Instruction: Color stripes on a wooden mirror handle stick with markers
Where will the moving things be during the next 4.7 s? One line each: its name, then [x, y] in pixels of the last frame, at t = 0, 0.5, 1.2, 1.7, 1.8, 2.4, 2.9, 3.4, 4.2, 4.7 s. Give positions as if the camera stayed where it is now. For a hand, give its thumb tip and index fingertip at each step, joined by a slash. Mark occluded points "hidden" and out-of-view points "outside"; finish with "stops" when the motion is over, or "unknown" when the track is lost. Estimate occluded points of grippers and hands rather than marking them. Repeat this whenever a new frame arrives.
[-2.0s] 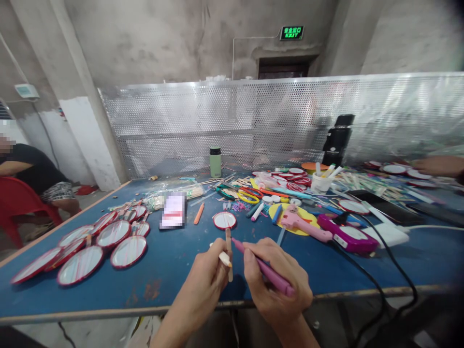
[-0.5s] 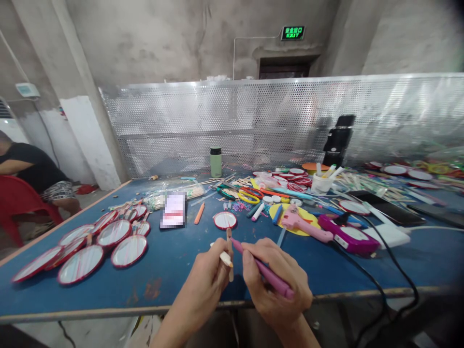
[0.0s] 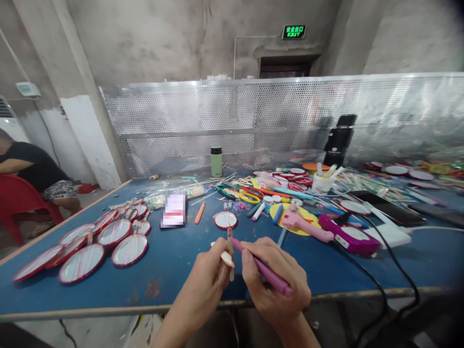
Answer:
cream marker: [226, 258] [226, 258] [226, 258] [225, 258] [226, 258] [216, 253] [215, 252] [221, 257] [224, 261] [225, 261]
pink marker: [262, 267] [262, 268] [266, 268] [265, 268] [262, 267] [278, 264] [287, 247] [279, 235] [276, 266] [269, 271]
left hand: [232, 253]/[231, 270] [233, 252]/[229, 270] [233, 251]/[229, 270] [234, 252]/[230, 269] [234, 252]/[229, 269] [231, 244]/[226, 265] [229, 246]/[222, 269] [232, 249]/[225, 268] [236, 254]/[232, 275] [236, 255]/[232, 275]
right hand: [248, 250]/[242, 249] [249, 251]/[243, 254] [251, 251]/[246, 252] [250, 251]/[246, 252] [249, 252]/[245, 252] [263, 250]/[257, 245] [292, 245]/[271, 233] [264, 225]/[258, 227] [260, 253]/[253, 253] [253, 258]/[245, 259]

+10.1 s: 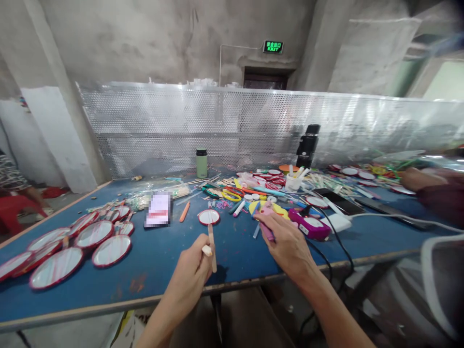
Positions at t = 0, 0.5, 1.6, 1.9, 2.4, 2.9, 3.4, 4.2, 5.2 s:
pink marker: [266, 230] [248, 216] stops
white marker with pink end: [239, 208] [239, 208] [255, 227] [243, 240] [252, 211] hidden hidden [241, 213] [241, 213]
teal marker: [234, 208] [234, 208] [234, 208] [234, 208] [234, 208] [234, 208] [235, 197] [250, 227] [234, 206]
right hand: [261, 225]/[251, 217] [240, 215]/[241, 207] [249, 224]/[249, 222] [236, 232]/[230, 233] [250, 212]/[245, 213] [236, 211]/[239, 209] [231, 201]/[233, 201] [244, 226]/[239, 226] [234, 213]/[236, 215]

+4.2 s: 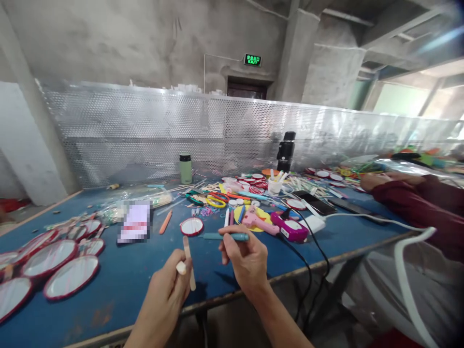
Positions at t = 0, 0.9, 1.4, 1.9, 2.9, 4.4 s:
teal marker: [225, 237] [214, 213] [211, 217] stops
right hand: [223, 235]/[218, 235] [216, 219]/[218, 221] unknown

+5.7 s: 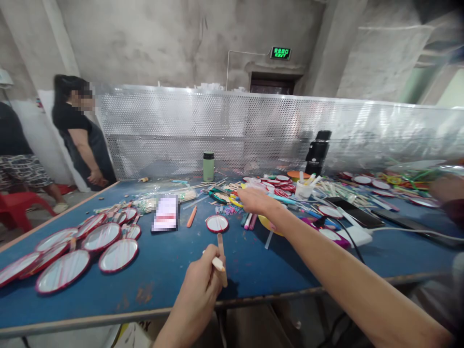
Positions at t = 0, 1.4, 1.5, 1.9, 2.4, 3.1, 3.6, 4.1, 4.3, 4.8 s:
right hand: [233, 202]/[235, 198] [243, 254]/[236, 256] [241, 256]/[235, 257] stops

